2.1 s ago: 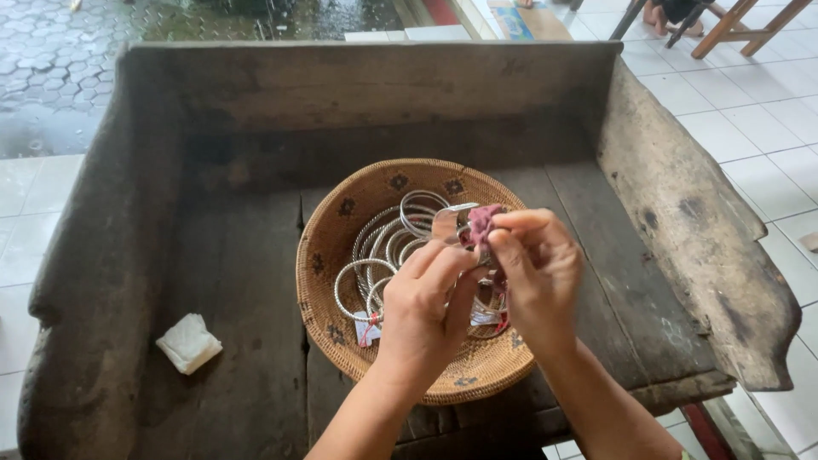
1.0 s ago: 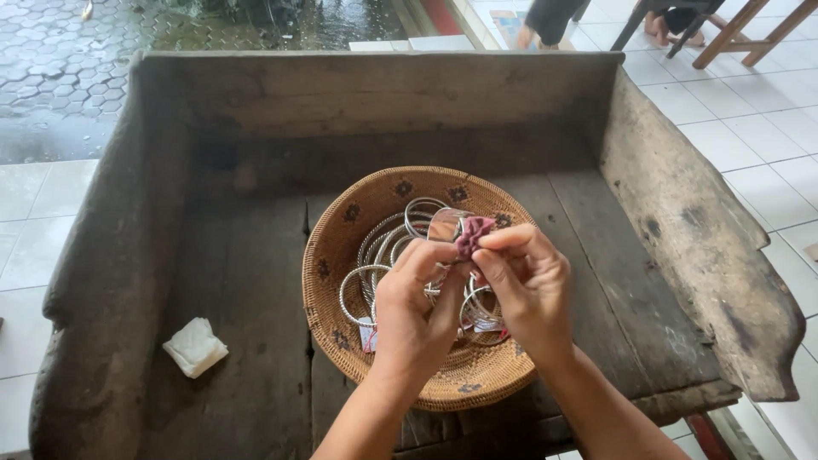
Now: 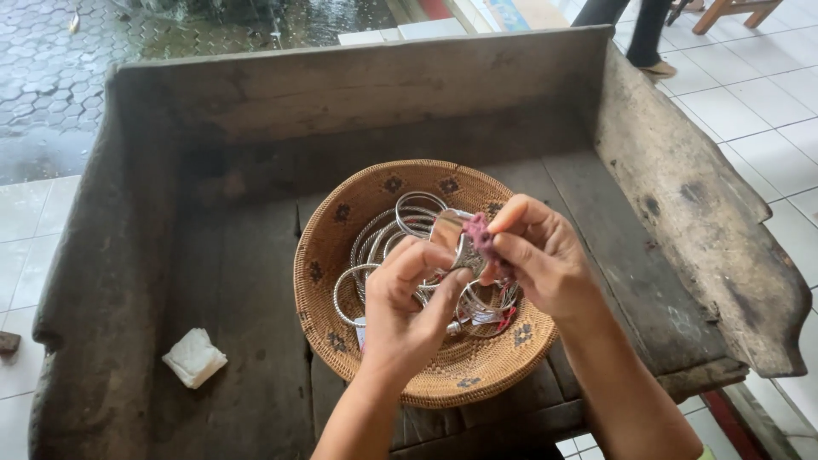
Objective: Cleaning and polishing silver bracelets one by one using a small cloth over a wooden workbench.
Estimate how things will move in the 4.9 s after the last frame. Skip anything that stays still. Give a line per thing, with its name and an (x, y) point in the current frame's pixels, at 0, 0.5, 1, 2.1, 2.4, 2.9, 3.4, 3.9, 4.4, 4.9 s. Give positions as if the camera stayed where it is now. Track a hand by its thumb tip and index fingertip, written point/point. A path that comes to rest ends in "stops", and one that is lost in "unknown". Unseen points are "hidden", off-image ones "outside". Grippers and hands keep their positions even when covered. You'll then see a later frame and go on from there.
small purple polishing cloth: (481, 236) (480, 252) (466, 257) (446, 256) (425, 252) (440, 236) (434, 243) (432, 242) (435, 242) (444, 244)
wide engraved silver cuff bracelet: (456, 241) (450, 246) (453, 261) (416, 267) (406, 229) (430, 237) (428, 250) (429, 253) (435, 261) (437, 257)
left hand: (468, 272)/(456, 276) (471, 281)/(421, 200) (491, 305)/(452, 220) (403, 234)/(423, 227) (363, 205)/(426, 208) (415, 205)/(448, 220) (409, 213)/(450, 230) (404, 214)/(440, 236) (407, 212)/(435, 228) (411, 213)/(439, 231)
right hand: (496, 241)/(493, 237) (497, 260)/(491, 251) (486, 262)/(483, 254) (461, 259)/(459, 245) (427, 277)/(422, 261) (433, 253)/(435, 241) (435, 260)/(442, 255) (438, 254)/(446, 257) (444, 254)/(449, 257) (447, 247)/(452, 255)

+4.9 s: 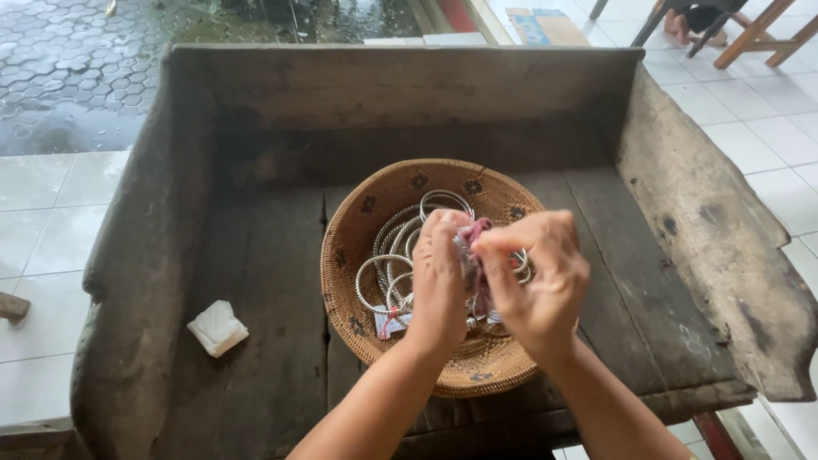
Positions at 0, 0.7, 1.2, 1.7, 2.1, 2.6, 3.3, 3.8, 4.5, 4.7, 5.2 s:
small purple polishing cloth: (477, 238) (460, 256) (459, 258) (467, 262) (473, 256) (511, 241) (513, 227) (513, 233) (502, 240) (505, 232) (472, 245)
wide engraved silver cuff bracelet: (465, 252) (449, 233) (453, 234) (466, 239) (466, 242) (498, 276) (496, 281) (491, 280) (475, 269) (472, 262) (446, 236)
left hand: (445, 207)/(469, 227) (423, 203)/(456, 219) (438, 212)/(450, 223) (455, 208)/(480, 233) (456, 212)/(484, 235) (494, 225)/(513, 245) (496, 238)/(502, 242) (488, 239)/(494, 242) (466, 231)/(471, 237) (471, 224)/(476, 233) (434, 207)/(449, 215)
right hand: (480, 241)/(484, 249) (453, 271)/(454, 276) (459, 280)/(454, 270) (472, 256)/(467, 259) (478, 249)/(475, 253) (511, 219)/(505, 224) (533, 210)/(531, 204) (521, 245)/(515, 200) (524, 250)/(523, 243) (530, 235)/(530, 227) (473, 263)/(452, 250)

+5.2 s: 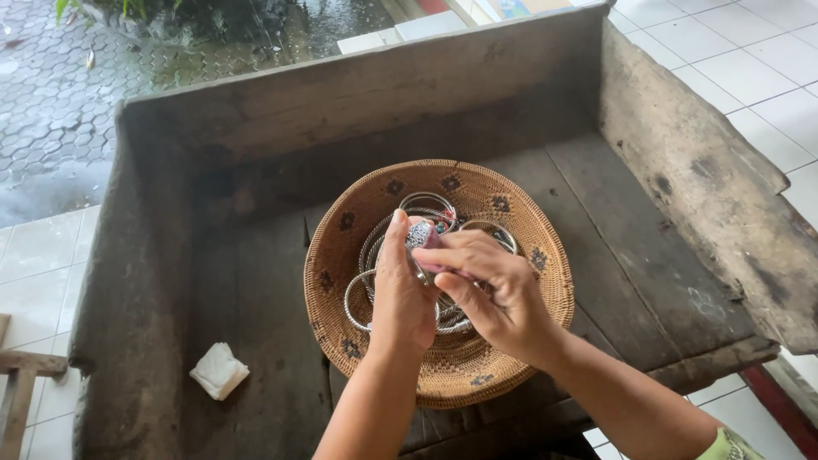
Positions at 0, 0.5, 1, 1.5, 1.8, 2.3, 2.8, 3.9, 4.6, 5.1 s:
small purple polishing cloth: (435, 253) (434, 256) (426, 265) (427, 262) (434, 250) (434, 264) (422, 268) (431, 267) (431, 257) (492, 204)
wide engraved silver cuff bracelet: (421, 240) (427, 246) (420, 253) (427, 250) (430, 257) (430, 251) (417, 250) (434, 247) (440, 236) (477, 222)
left hand: (399, 215)/(424, 216) (406, 224)/(439, 236) (405, 222)/(433, 233) (420, 227)/(443, 238) (421, 226)/(442, 237) (411, 229)/(437, 237) (394, 222)/(423, 230) (396, 229)/(432, 245) (395, 227)/(431, 239) (506, 253)/(486, 230)
right hand: (436, 274)/(417, 260) (437, 271)/(439, 262) (429, 277)/(423, 271) (431, 280)/(425, 276) (441, 267)/(439, 259) (436, 288)/(428, 288) (422, 284)/(416, 278) (441, 273)/(427, 266) (439, 253)/(430, 248) (502, 187)/(500, 190)

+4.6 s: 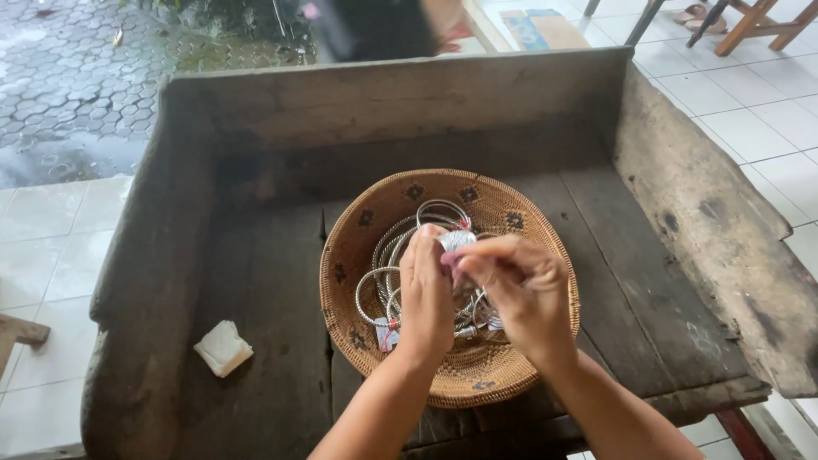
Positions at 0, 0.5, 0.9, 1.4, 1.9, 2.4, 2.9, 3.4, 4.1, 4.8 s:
small purple polishing cloth: (452, 261) (512, 219) (528, 215) (508, 223) (509, 221) (507, 224) (496, 236) (505, 220) (527, 210) (481, 244)
wide engraved silver cuff bracelet: (458, 244) (499, 234) (493, 221) (496, 225) (501, 226) (501, 224) (494, 225) (493, 211) (523, 199) (504, 213)
tied bunch of smooth silver bangles: (442, 218) (442, 218) (442, 218) (442, 218) (442, 218) (442, 218) (442, 218) (444, 220) (445, 222) (432, 183)
left hand: (415, 230)/(448, 247) (523, 266)/(505, 243) (486, 248)/(492, 236) (497, 262)/(507, 244) (496, 257)/(511, 234) (491, 255)/(502, 236) (486, 244)/(488, 224) (477, 242)/(485, 222) (436, 236)/(440, 235) (428, 207)/(431, 198)
right hand: (461, 258)/(452, 253) (524, 204)/(521, 207) (547, 195)/(539, 197) (503, 212)/(505, 211) (514, 208)/(510, 214) (513, 215)/(511, 217) (504, 225)/(497, 236) (506, 215)/(508, 208) (524, 195)/(527, 188) (477, 238)/(477, 238)

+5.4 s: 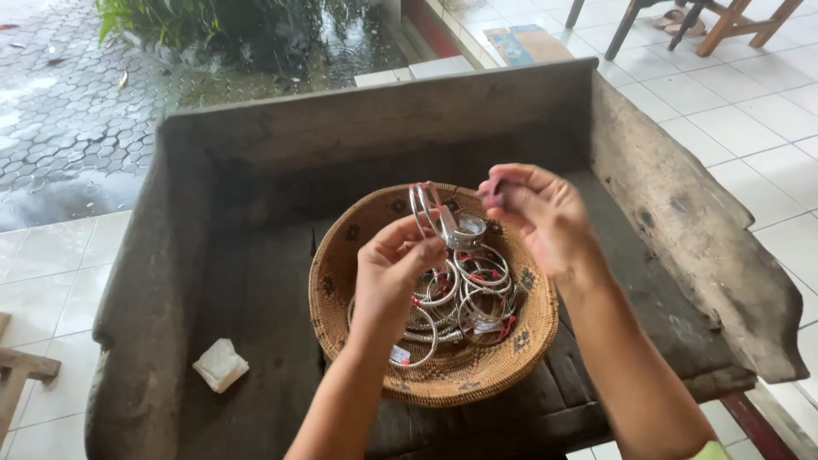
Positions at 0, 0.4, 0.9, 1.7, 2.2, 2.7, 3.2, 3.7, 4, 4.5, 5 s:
small purple polishing cloth: (495, 192) (460, 232) (434, 269) (470, 257) (481, 248) (451, 220) (440, 249) (448, 250) (450, 241) (441, 235) (449, 252)
tied bunch of smooth silver bangles: (428, 212) (434, 218) (425, 227) (430, 218) (432, 237) (430, 243) (417, 239) (422, 255) (426, 253) (431, 251) (417, 240)
left hand: (446, 242)/(440, 215) (456, 259)/(445, 225) (405, 242)/(423, 220) (430, 253)/(431, 241) (404, 252)/(414, 223) (392, 242)/(412, 221) (431, 252)/(416, 193) (430, 257)/(426, 204) (450, 286)/(450, 217) (470, 283)/(429, 206) (452, 278)/(404, 195)
right hand: (500, 190)/(494, 174) (463, 232)/(463, 218) (428, 264)/(428, 263) (461, 261)/(453, 259) (483, 263)/(471, 249) (469, 234)/(450, 221) (442, 260)/(428, 232) (447, 252)/(439, 253) (445, 247)/(438, 258) (447, 232)/(438, 247) (448, 253)/(442, 266)

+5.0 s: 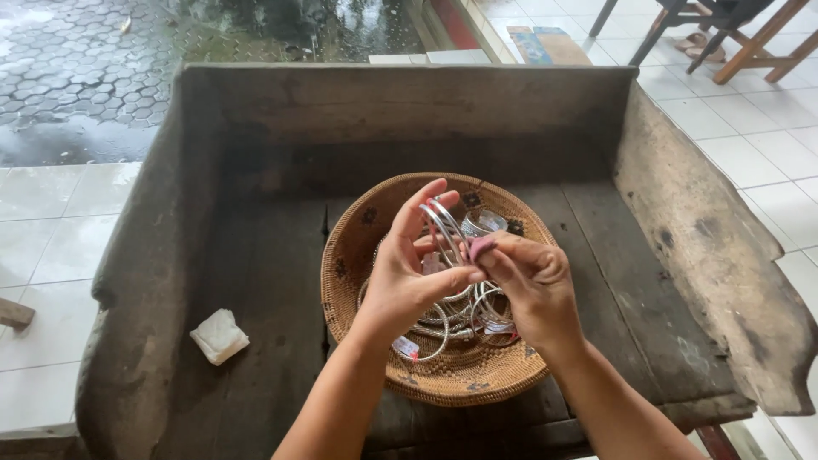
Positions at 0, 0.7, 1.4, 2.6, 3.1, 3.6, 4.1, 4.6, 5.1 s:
small purple polishing cloth: (481, 249) (484, 238) (477, 238) (442, 270) (451, 262) (468, 246) (438, 262) (467, 262) (470, 266)
tied bunch of smooth silver bangles: (445, 233) (468, 250) (453, 244) (418, 245) (427, 242) (435, 239) (417, 243) (435, 241) (441, 242)
left hand: (480, 276)/(436, 183) (466, 264)/(471, 194) (495, 278)/(450, 200) (394, 214)/(441, 215) (408, 217)/(425, 199) (442, 234)/(430, 204) (397, 223)/(425, 214) (428, 229)/(433, 195) (429, 237)/(434, 187)
right hand: (480, 251)/(470, 263) (481, 242)/(476, 261) (474, 223)/(473, 255) (440, 279)/(447, 276) (454, 269)/(443, 259) (463, 247)/(460, 244) (442, 266)/(437, 260) (458, 265)/(452, 259) (468, 275)/(460, 256)

